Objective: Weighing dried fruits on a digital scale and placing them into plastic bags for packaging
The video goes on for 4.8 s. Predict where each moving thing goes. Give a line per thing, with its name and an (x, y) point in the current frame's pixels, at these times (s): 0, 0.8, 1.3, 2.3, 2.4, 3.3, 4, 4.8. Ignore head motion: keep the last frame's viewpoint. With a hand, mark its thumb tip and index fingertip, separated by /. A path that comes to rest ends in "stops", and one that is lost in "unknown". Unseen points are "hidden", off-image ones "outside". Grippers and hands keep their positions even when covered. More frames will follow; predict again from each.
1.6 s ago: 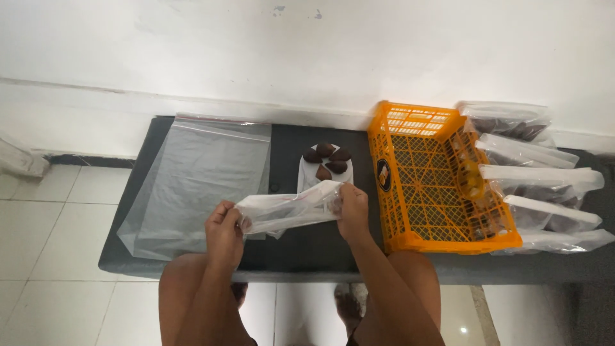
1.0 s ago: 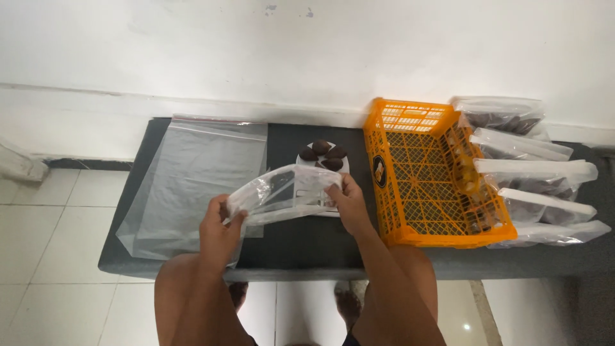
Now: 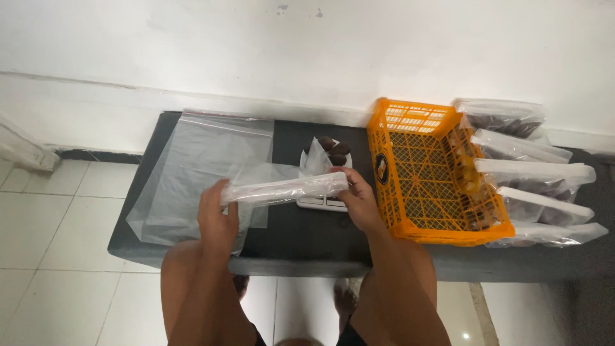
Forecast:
clear plastic zip bag: (283, 184) (284, 185) (292, 180) (292, 194) (288, 195) (310, 214) (310, 226) (316, 234)
left hand: (231, 194)/(226, 180) (228, 208)/(219, 184) (231, 201)/(223, 182) (244, 205)/(236, 195) (242, 204)/(230, 194) (305, 224)/(300, 198) (314, 237)/(315, 220) (291, 221)/(292, 212)
right hand: (335, 193)/(334, 171) (337, 191)/(348, 170) (351, 187)/(358, 179) (342, 196)/(344, 182) (336, 198)/(340, 174) (335, 203)/(345, 183) (318, 234)/(317, 221) (316, 178)/(324, 167)

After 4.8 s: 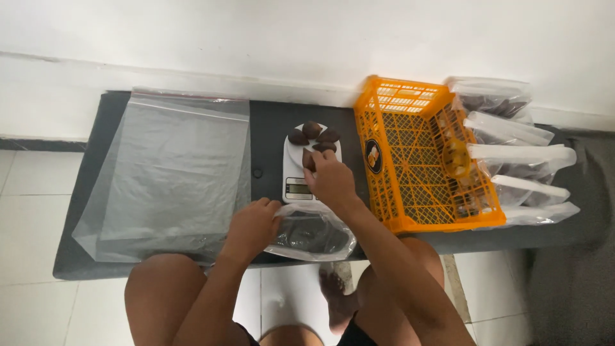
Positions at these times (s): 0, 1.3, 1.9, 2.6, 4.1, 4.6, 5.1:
reddish-brown teardrop fruit: (309, 160) (287, 221) (287, 221) (287, 221) (290, 223) hidden hidden
dark brown teardrop fruit: (325, 147) (324, 151) (314, 217) (304, 221) stops
dark brown teardrop fruit: (329, 136) (329, 136) (329, 136) (329, 136) (327, 217) (320, 219) (320, 219)
left hand: (280, 220)/(279, 209) (277, 211)/(269, 214) (279, 209)/(271, 215) (281, 211)/(271, 214) (284, 216)/(277, 210) (285, 214)/(281, 195) (289, 217)/(285, 197)
right hand: (306, 171)/(315, 158) (330, 161)/(330, 150) (313, 224)/(321, 211) (319, 206)/(320, 204) (332, 228)/(334, 210) (334, 200)/(332, 191) (297, 147)/(286, 133)

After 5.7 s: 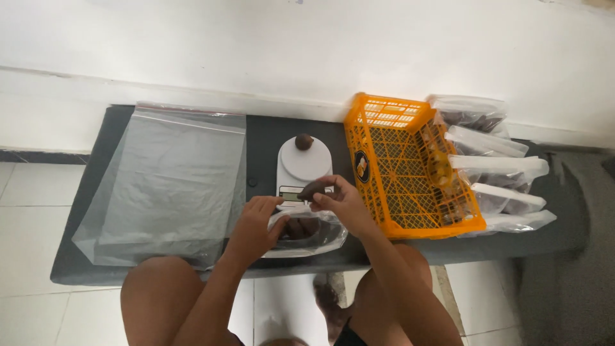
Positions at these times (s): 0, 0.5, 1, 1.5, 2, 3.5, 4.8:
dark brown teardrop fruit: (311, 191) (311, 235) (308, 230) (321, 235) (315, 237) hidden hidden
round brown fruit: (304, 142) (304, 142) (304, 142) (304, 142) (304, 142) (310, 157) hidden
left hand: (289, 219)/(285, 202) (302, 241)/(303, 234) (295, 236)/(299, 230) (297, 249)/(306, 248) (301, 258)/(298, 243) (263, 212)/(280, 205) (258, 230)/(251, 232)
right hand: (314, 196)/(316, 183) (310, 238)/(311, 229) (307, 241)/(308, 220) (329, 239)/(329, 220) (317, 247)/(323, 233) (305, 163)/(307, 149) (332, 224)/(332, 212)

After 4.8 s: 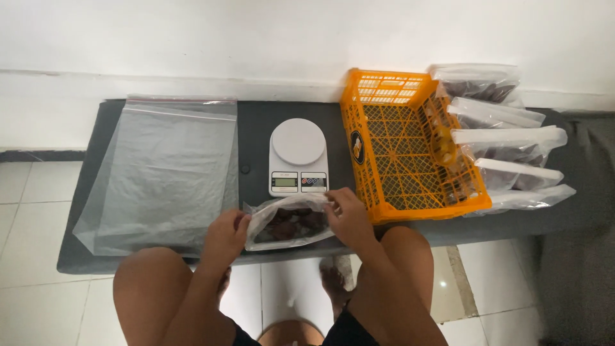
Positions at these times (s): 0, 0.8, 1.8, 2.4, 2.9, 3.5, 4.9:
clear plastic zip bag: (289, 222) (288, 219) (281, 213) (286, 212) (285, 218) (288, 213) (289, 207)
left hand: (251, 216)/(245, 219) (258, 239)/(249, 224) (230, 212)/(217, 208) (226, 210)/(231, 211) (218, 217)/(221, 215) (218, 215)/(222, 212) (212, 208)/(212, 209)
right hand: (325, 207)/(324, 195) (320, 226)/(323, 211) (331, 205)/(339, 189) (354, 193)/(341, 195) (353, 203)/(349, 191) (357, 197)/(353, 198) (372, 184)/(371, 178)

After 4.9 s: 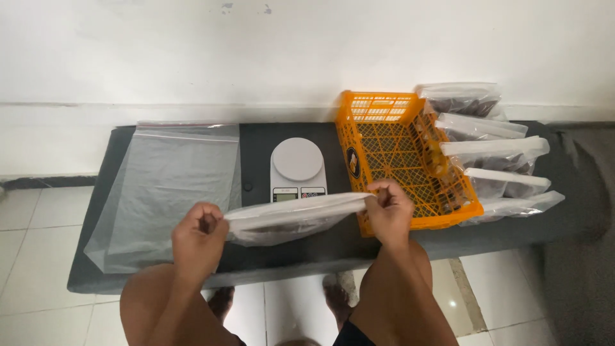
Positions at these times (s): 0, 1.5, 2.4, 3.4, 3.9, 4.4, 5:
clear plastic zip bag: (293, 218) (240, 159) (248, 167) (239, 165) (245, 168) (251, 176) (254, 171)
left hand: (221, 222)/(222, 222) (219, 190)/(211, 183) (218, 193)/(219, 185) (169, 195)/(163, 187) (184, 199)/(180, 199) (207, 200)/(207, 190) (195, 200)/(194, 195)
right hand: (371, 195)/(369, 190) (285, 171)/(289, 165) (299, 170)/(291, 164) (307, 166)/(301, 159) (317, 164)/(316, 163) (310, 178)/(303, 169) (325, 169)/(320, 163)

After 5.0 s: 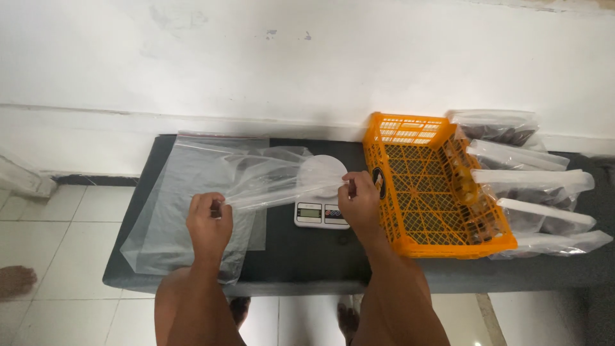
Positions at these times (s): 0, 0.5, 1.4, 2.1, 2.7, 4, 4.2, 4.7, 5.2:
clear plastic zip bag: (279, 181) (280, 187) (281, 189) (271, 191) (273, 209) (255, 197) (251, 151) (240, 156) (221, 161)
left hand: (222, 204)/(221, 199) (245, 223)/(240, 215) (233, 230)/(232, 221) (211, 224)/(209, 221) (236, 259)/(232, 250) (198, 229)/(194, 213) (173, 142)/(172, 133) (140, 86)/(133, 68) (136, 187)/(147, 184)
right hand: (348, 183)/(343, 178) (348, 186)/(347, 187) (341, 198)/(341, 187) (336, 194)/(342, 190) (327, 224)/(326, 222) (335, 194)/(334, 188) (335, 114)/(333, 107) (323, 75)/(322, 58) (311, 159)/(302, 159)

